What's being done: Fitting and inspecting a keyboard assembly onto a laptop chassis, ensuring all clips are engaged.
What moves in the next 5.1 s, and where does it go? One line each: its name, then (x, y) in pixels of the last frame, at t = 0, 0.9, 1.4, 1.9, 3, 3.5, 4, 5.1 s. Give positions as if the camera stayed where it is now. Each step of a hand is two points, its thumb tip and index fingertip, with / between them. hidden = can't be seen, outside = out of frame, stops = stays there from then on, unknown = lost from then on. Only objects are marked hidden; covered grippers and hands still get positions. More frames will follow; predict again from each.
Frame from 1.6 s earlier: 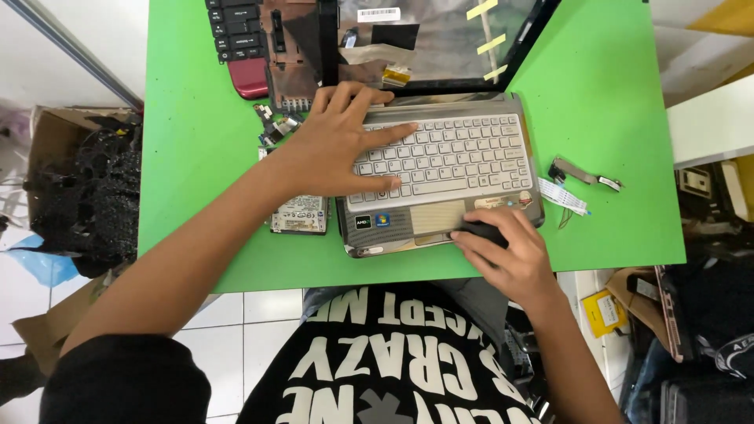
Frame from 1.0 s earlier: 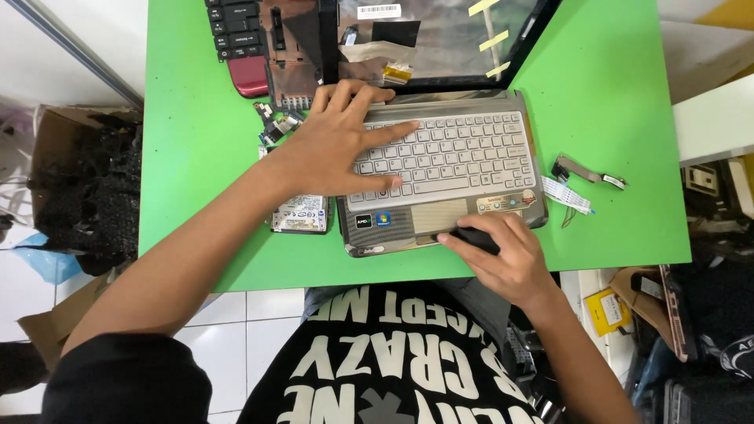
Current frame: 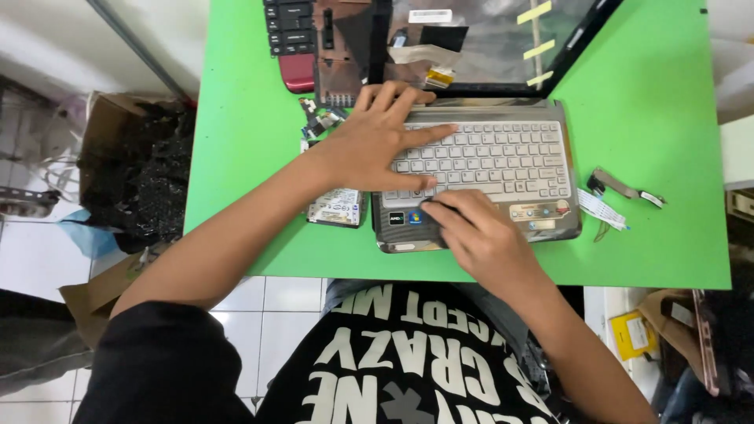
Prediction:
small black handheld tool: (434, 217) hidden hidden (505, 219) (570, 188) (554, 191) (467, 196) (439, 201)
left hand: (431, 184)/(450, 133) (435, 181)/(456, 129) (433, 161)/(456, 128) (434, 160)/(457, 127) (437, 160)/(458, 127) (435, 159)/(456, 127) (433, 161)/(451, 135) (427, 150)/(438, 122)
right hand: (439, 220)/(423, 207) (396, 249)/(376, 244) (394, 232)/(377, 214) (499, 221)/(490, 195) (574, 193)/(564, 172) (549, 193)/(538, 171) (471, 203)/(457, 184) (445, 211)/(434, 191)

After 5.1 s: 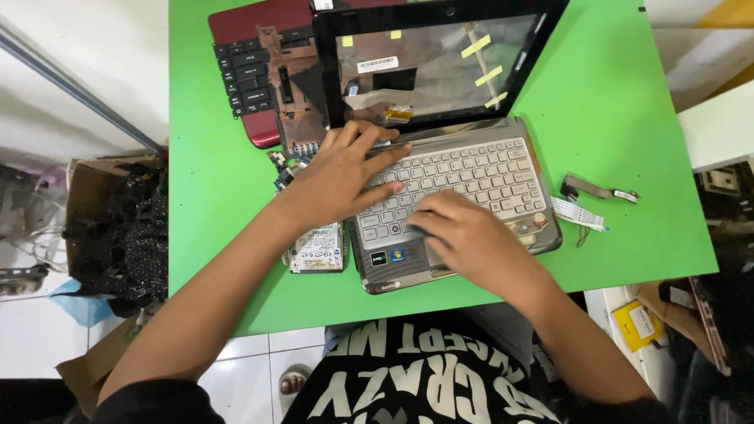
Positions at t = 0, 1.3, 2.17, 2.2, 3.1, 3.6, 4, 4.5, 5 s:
small black handheld tool: (421, 232) (438, 224) (530, 149) (529, 146) (484, 205) (463, 214) (342, 223) (372, 210) (380, 200)
left hand: (400, 187)/(407, 156) (400, 185)/(416, 165) (398, 183)/(419, 162) (398, 183)/(419, 162) (399, 182)/(416, 161) (388, 177)/(397, 156) (386, 175)/(397, 156) (380, 169)/(396, 155) (379, 168)/(397, 156)
right hand: (427, 240)/(414, 224) (440, 226)/(426, 214) (522, 153)/(516, 140) (520, 147)/(514, 134) (480, 206)/(464, 199) (461, 218)/(448, 204) (349, 222)/(335, 215) (383, 208)/(362, 200) (385, 212)/(373, 211)

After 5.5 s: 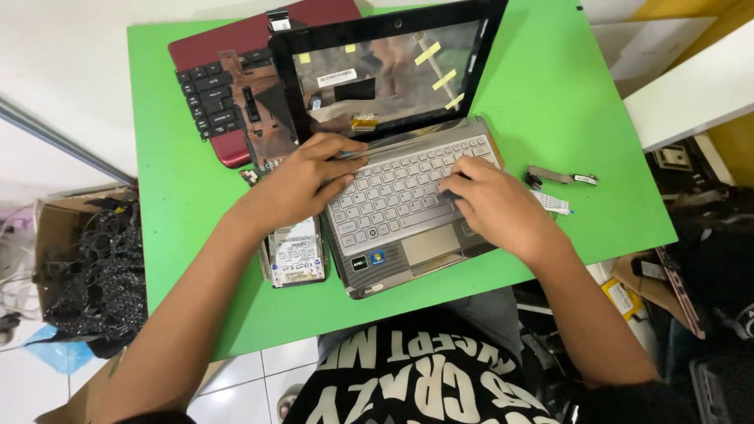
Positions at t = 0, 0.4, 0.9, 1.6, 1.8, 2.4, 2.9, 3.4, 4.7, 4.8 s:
small black handheld tool: (449, 196) (456, 194) (496, 165) (468, 177) (436, 192) (371, 209) (354, 213) (337, 216) (371, 223) (389, 237)
left hand: (352, 176)/(366, 165) (353, 177)/(367, 166) (353, 176)/(368, 167) (351, 176)/(365, 167) (353, 176)/(365, 167) (353, 178)/(365, 167) (350, 172)/(365, 161) (341, 166)/(364, 156) (323, 165)/(362, 155) (336, 174)/(362, 158)
right hand: (461, 203)/(451, 192) (465, 203)/(453, 191) (497, 171)/(488, 158) (468, 184)/(454, 173) (438, 193)/(421, 183) (379, 219)/(362, 203) (338, 209)/(324, 201) (347, 221)/(331, 211) (371, 232)/(354, 221) (389, 246)/(370, 235)

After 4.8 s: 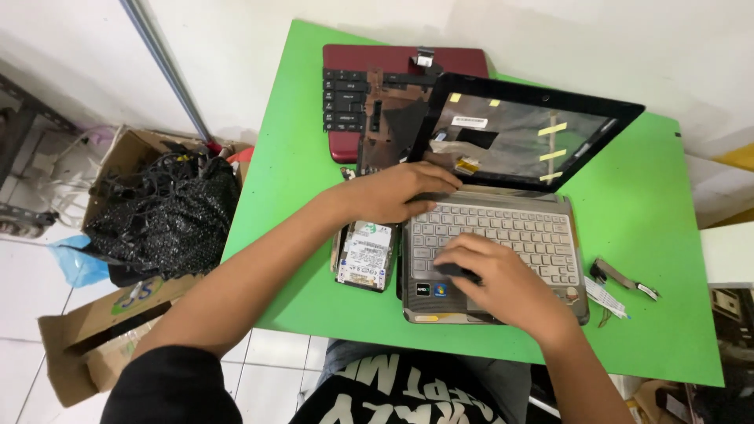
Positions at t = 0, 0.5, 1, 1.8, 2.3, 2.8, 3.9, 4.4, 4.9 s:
small black handheld tool: (456, 272) (449, 225) (459, 208) (464, 232) (473, 269) (468, 217) (472, 209) (473, 213) (491, 266)
right hand: (453, 281)/(439, 264) (446, 232)/(436, 219) (458, 213)/(448, 194) (459, 233)/(453, 220) (466, 276)/(459, 263) (462, 219)/(455, 208) (470, 212)/(466, 201) (468, 212)/(462, 202) (485, 271)/(480, 258)

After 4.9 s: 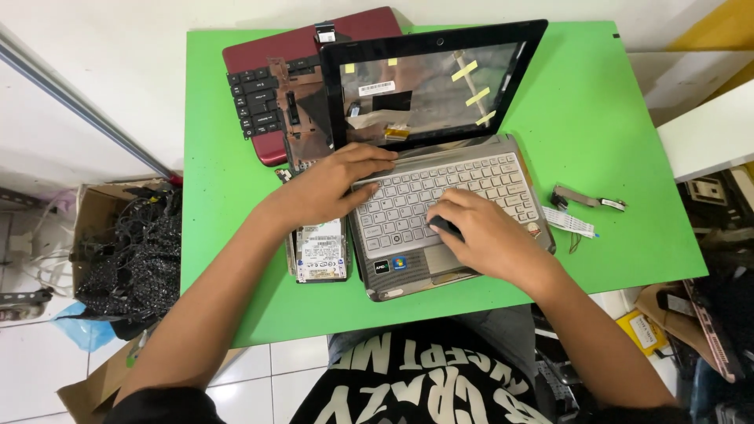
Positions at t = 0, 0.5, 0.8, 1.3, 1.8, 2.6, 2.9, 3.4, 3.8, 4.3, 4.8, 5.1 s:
small black handheld tool: (445, 225) (432, 230) (449, 229) (428, 199) (434, 196) (427, 170) (428, 173) (430, 161) (449, 200) (436, 197) (441, 226) (468, 222)
left hand: (375, 185)/(395, 168) (378, 190)/(397, 172) (377, 189)/(396, 171) (386, 208)/(397, 177) stops
right hand: (440, 232)/(433, 221) (434, 236)/(427, 228) (445, 238)/(443, 231) (423, 204)/(418, 195) (427, 199)/(419, 189) (423, 173)/(418, 162) (423, 178)/(416, 167) (424, 165)/(419, 156) (445, 202)/(439, 192) (438, 202)/(434, 192) (441, 232)/(433, 220) (467, 229)/(459, 216)

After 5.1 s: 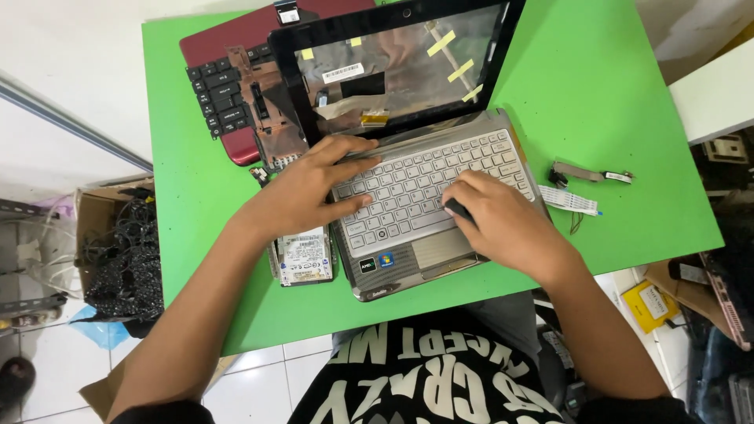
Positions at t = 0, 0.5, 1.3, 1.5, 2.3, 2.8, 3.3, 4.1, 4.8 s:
small black handheld tool: (458, 210) (453, 198) (420, 152) (434, 148) (446, 169) (447, 193) (468, 206) (487, 210) (462, 174)
left hand: (367, 200)/(377, 168) (368, 200)/(378, 167) (367, 200)/(377, 167) (366, 200)/(376, 167) (390, 181)/(389, 165) stops
right hand: (457, 218)/(448, 204) (446, 202)/(438, 189) (418, 155)/(410, 143) (430, 153)/(423, 142) (445, 175)/(435, 162) (444, 191)/(432, 185) (460, 208)/(451, 203) (476, 216)/(466, 204) (454, 176)/(441, 167)

